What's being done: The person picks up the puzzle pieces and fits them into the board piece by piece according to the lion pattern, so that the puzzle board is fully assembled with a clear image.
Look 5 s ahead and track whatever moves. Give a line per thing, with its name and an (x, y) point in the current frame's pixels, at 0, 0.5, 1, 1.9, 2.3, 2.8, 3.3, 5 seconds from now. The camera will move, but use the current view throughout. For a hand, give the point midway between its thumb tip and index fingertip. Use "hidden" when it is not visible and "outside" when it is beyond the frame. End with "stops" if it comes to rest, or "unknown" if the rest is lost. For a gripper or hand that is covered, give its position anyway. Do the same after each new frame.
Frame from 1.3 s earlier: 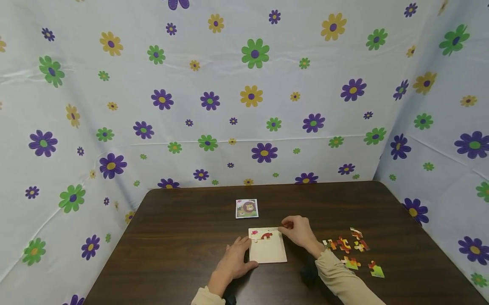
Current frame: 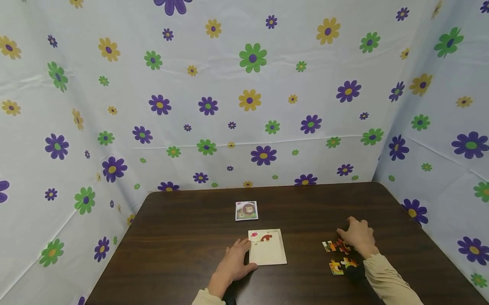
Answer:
corner puzzle piece with dark green leaves and red mane: (354, 233) (352, 233) (352, 233) (339, 229) (323, 225) (305, 225) (292, 229) (274, 236)
right hand: (346, 227) (352, 239) (358, 239) (343, 226) (327, 222) (308, 223) (294, 227) (275, 236)

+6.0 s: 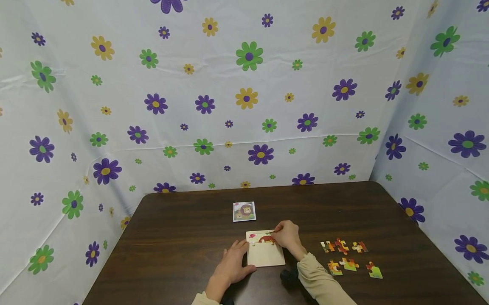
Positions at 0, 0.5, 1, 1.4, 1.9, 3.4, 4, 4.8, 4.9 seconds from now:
right hand: (273, 236) (274, 237) (274, 237) (273, 237) (272, 239) (293, 238) (316, 243) (328, 247) (328, 247)

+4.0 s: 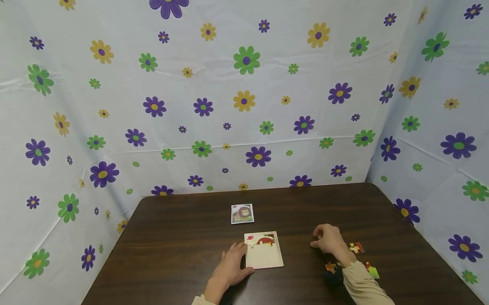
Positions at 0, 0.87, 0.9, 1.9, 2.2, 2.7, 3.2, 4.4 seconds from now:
white, green and orange edge puzzle piece: (324, 247) (324, 247) (324, 247) (321, 247) (318, 244) (311, 241) (301, 241) (274, 248)
right hand: (314, 243) (325, 248) (325, 248) (324, 246) (323, 243) (316, 242) (305, 241) (275, 246)

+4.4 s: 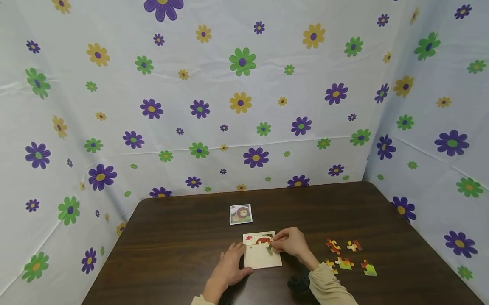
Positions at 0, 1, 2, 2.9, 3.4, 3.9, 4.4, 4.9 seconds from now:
white, green and orange edge puzzle piece: (272, 247) (256, 249) (251, 249) stops
right hand: (273, 246) (257, 250) (254, 249) stops

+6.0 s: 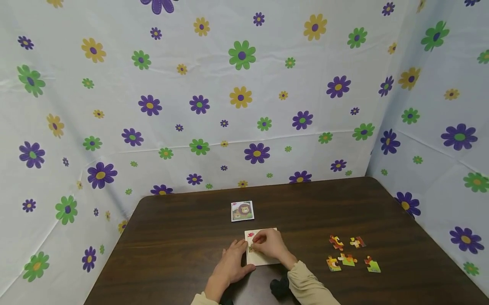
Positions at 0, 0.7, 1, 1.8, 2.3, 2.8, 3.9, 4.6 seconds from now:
right hand: (253, 248) (265, 235) (276, 232) (307, 229) (322, 231) (335, 236) (337, 243) (335, 240)

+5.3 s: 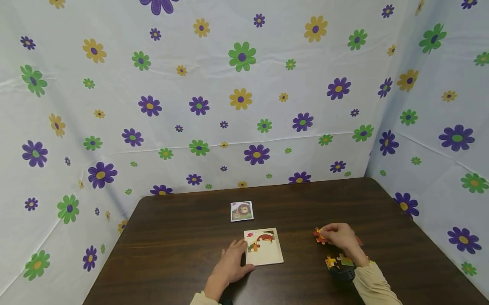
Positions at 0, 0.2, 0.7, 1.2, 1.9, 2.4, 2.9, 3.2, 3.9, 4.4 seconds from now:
red and orange lion face puzzle piece: (320, 236) (315, 235) (305, 234) (295, 235) (277, 238) (269, 242) (264, 244) stops
right hand: (324, 235) (319, 234) (309, 234) (298, 235) (280, 238) (271, 243) (266, 246) stops

